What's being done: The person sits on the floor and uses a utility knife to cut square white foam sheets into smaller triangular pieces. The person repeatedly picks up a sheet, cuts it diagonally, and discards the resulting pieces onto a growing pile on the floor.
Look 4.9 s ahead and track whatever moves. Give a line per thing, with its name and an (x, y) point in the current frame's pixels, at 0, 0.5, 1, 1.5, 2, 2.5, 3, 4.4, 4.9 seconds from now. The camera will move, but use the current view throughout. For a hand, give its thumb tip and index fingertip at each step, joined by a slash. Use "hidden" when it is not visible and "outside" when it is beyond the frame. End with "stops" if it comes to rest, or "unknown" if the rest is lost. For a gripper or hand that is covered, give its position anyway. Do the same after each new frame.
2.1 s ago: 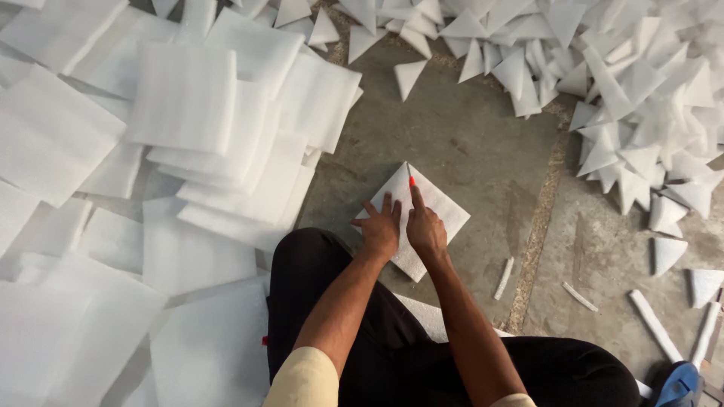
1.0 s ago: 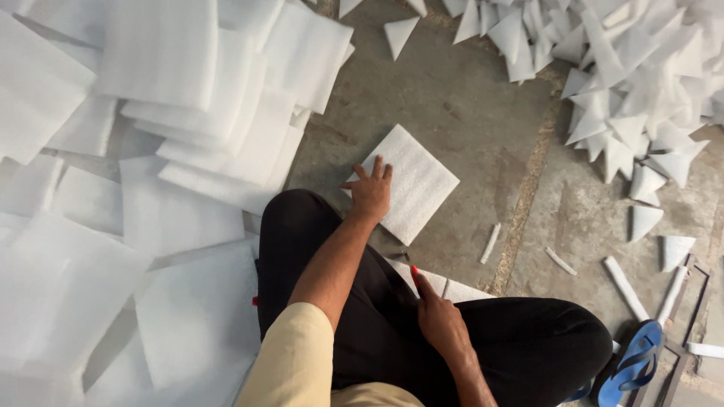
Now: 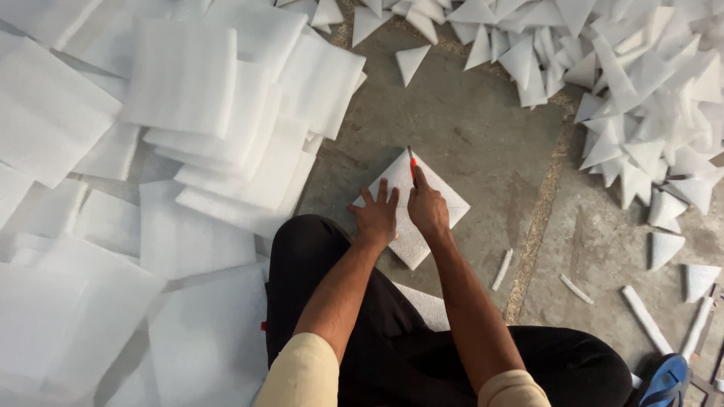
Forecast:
red utility knife: (414, 168) (415, 216) (426, 271) (417, 184) (416, 202) (421, 284) (425, 201) (453, 235) (472, 239)
white foam square: (411, 208) (409, 207) (415, 202) (412, 204) (412, 205) (407, 196) (415, 206) (426, 217) (429, 245)
left hand: (395, 239)/(395, 188) (394, 235)/(395, 188) (404, 233)/(393, 192) (403, 235)/(395, 187) (402, 234)/(395, 189) (394, 217)/(388, 202) (402, 228)/(402, 183) (393, 223)/(408, 196) (407, 227)/(392, 202)
right hand: (414, 190)/(419, 165) (419, 236)/(418, 214) (427, 300)/(435, 270) (417, 210)/(424, 184) (419, 223)/(422, 202) (424, 316)/(429, 284) (423, 227)/(432, 202) (454, 255)/(458, 243) (453, 239)/(450, 245)

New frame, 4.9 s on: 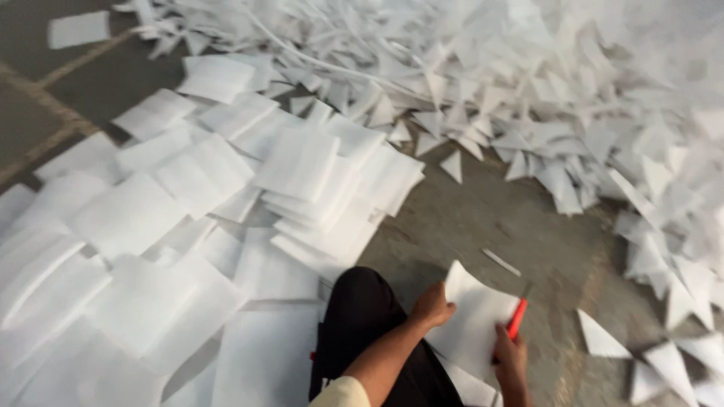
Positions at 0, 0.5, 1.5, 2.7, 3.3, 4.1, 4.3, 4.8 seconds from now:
red utility knife: (517, 319) (493, 309) (479, 322) (543, 309) (489, 306) (506, 296) (534, 315) (553, 306)
white foam square: (475, 322) (458, 308) (458, 336) (462, 260) hidden hidden hidden hidden
white foam square: (297, 163) (297, 163) (297, 163) (297, 163) (297, 163) (334, 149) (468, 260) (443, 200)
left hand: (454, 303)/(441, 280) (461, 298)/(458, 286) (450, 340)/(456, 316) (473, 243)/(498, 221) (341, 195)/(329, 174) (330, 200)/(337, 176) (417, 270)/(435, 269) (406, 226)/(418, 212)
right hand: (498, 317)/(496, 324) (476, 314)/(475, 312) (461, 346)/(473, 321) (539, 317)/(528, 315) (475, 316)/(489, 314) (487, 301)/(492, 296) (545, 312)/(519, 302) (532, 314)/(540, 306)

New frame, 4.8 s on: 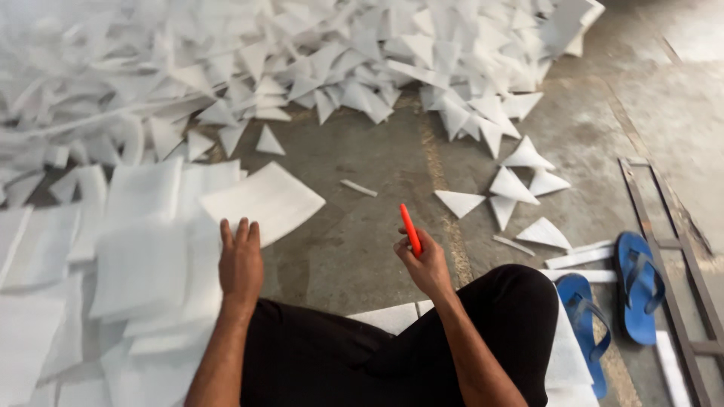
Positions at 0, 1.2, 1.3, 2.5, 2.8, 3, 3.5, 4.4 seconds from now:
red utility knife: (411, 230) (445, 237) (460, 240) (349, 264) (317, 238) (306, 224) (312, 230) (352, 279)
white foam square: (262, 205) (386, 267) (395, 284) (319, 251) (317, 250) (316, 252) (315, 254) (313, 248)
left hand: (251, 249)/(254, 227) (339, 259)/(324, 247) (351, 256)/(349, 235) (328, 282)/(316, 251) (327, 283)/(311, 245) (321, 271)/(311, 245) stops
right hand: (399, 249)/(403, 235) (437, 250)/(440, 250) (440, 244)/(441, 253) (362, 287)/(355, 258) (330, 259)/(321, 233) (319, 245)/(310, 220) (322, 243)/(314, 225) (366, 300)/(360, 274)

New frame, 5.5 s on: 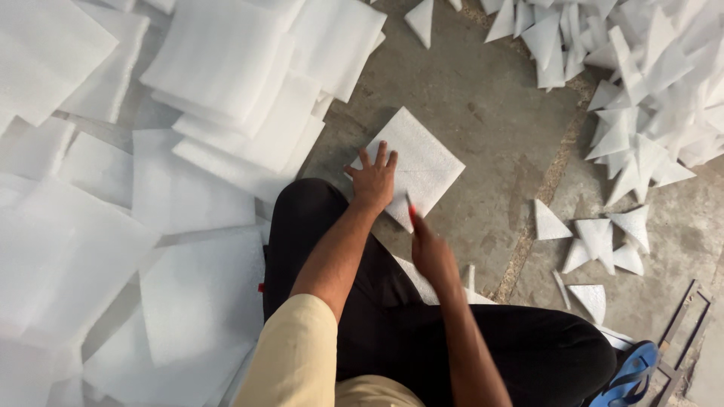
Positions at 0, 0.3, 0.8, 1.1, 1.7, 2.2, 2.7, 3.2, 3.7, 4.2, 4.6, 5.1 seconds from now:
red utility knife: (413, 215) (417, 262) (418, 153) (413, 147) (426, 259) (421, 169) (414, 144) (425, 249) (468, 209) (463, 201) (452, 206) (449, 217)
white foam square: (405, 170) (412, 169) (410, 172) (410, 169) (413, 167) (411, 169) (409, 167) (409, 169) (420, 202) (426, 198) (420, 200) (428, 228)
left hand: (384, 190)/(393, 149) (398, 203)/(393, 159) (397, 204)/(394, 155) (395, 202)/(393, 154) (401, 187)/(398, 177) (400, 204)/(402, 150) (398, 201)/(399, 149) (395, 199)/(401, 156) (393, 190)/(379, 162) (425, 197)/(416, 188) (411, 173)/(409, 162) (422, 240)/(429, 211)
right hand: (418, 236)/(418, 212) (420, 287)/(423, 257) (417, 176)/(424, 150) (413, 168)/(418, 144) (428, 287)/(433, 255) (421, 192)/(428, 166) (414, 165)/(420, 141) (426, 272)/(437, 252) (455, 222)/(456, 220) (442, 211)/(443, 203) (426, 222)/(429, 217) (429, 241)/(444, 214)

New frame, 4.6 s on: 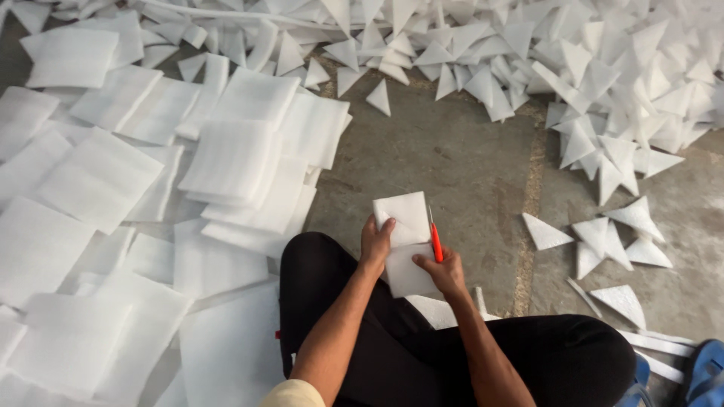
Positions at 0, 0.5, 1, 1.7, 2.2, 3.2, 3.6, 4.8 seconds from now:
red utility knife: (436, 241) (437, 251) (444, 233) (447, 227) (440, 242) (493, 240) (528, 237) (380, 179)
white foam square: (406, 242) (422, 266) (432, 280) hidden hidden hidden hidden hidden
white foam square: (227, 161) (227, 161) (227, 161) (227, 161) (225, 157) (434, 248) (411, 226) (388, 213)
left hand: (390, 221)/(390, 214) (417, 277)/(419, 251) (430, 286)/(423, 245) (303, 127)/(284, 99) (249, 188)/(232, 169) (402, 210)/(402, 211) (370, 222)/(364, 222) (376, 231)/(378, 201)
right hand: (416, 259)/(421, 256) (424, 277)/(434, 250) (447, 242)/(444, 244) (447, 238)/(437, 245) (429, 252)/(433, 252) (479, 241)/(469, 242) (502, 236)/(498, 240) (385, 197)/(383, 176)

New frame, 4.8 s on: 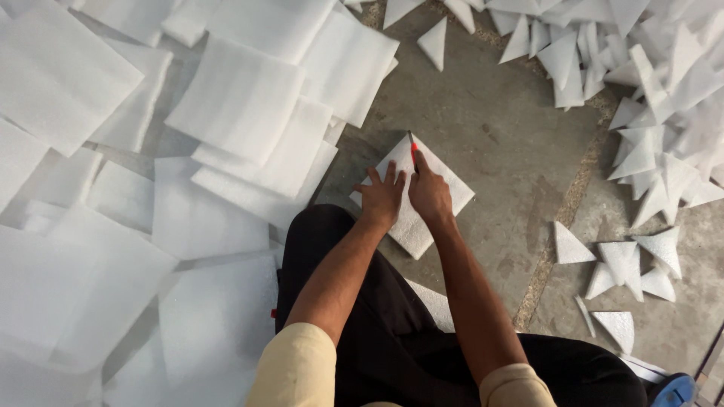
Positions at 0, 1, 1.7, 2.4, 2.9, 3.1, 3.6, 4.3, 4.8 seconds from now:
red utility knife: (414, 151) (435, 242) (428, 166) (435, 234) (430, 174) (430, 196) (436, 277) (436, 174) (435, 209)
white foam square: (413, 196) (428, 196) (425, 196) (430, 199) (427, 197) (428, 198) (437, 202) (433, 194) (432, 192)
left hand: (390, 206)/(400, 172) (406, 219)/(412, 180) (408, 228)/(410, 179) (415, 230)/(410, 183) (413, 230)/(410, 178) (414, 230)/(410, 178) (414, 211)/(410, 205) (416, 222)/(419, 175) (417, 217)/(420, 174)
right hand: (415, 175)/(418, 148) (438, 270)/(444, 242) (432, 186)/(433, 164) (437, 262)/(445, 236) (429, 194)/(435, 171) (432, 212)/(436, 193) (438, 308)/(445, 277) (435, 197)/(444, 171) (440, 230)/(440, 210)

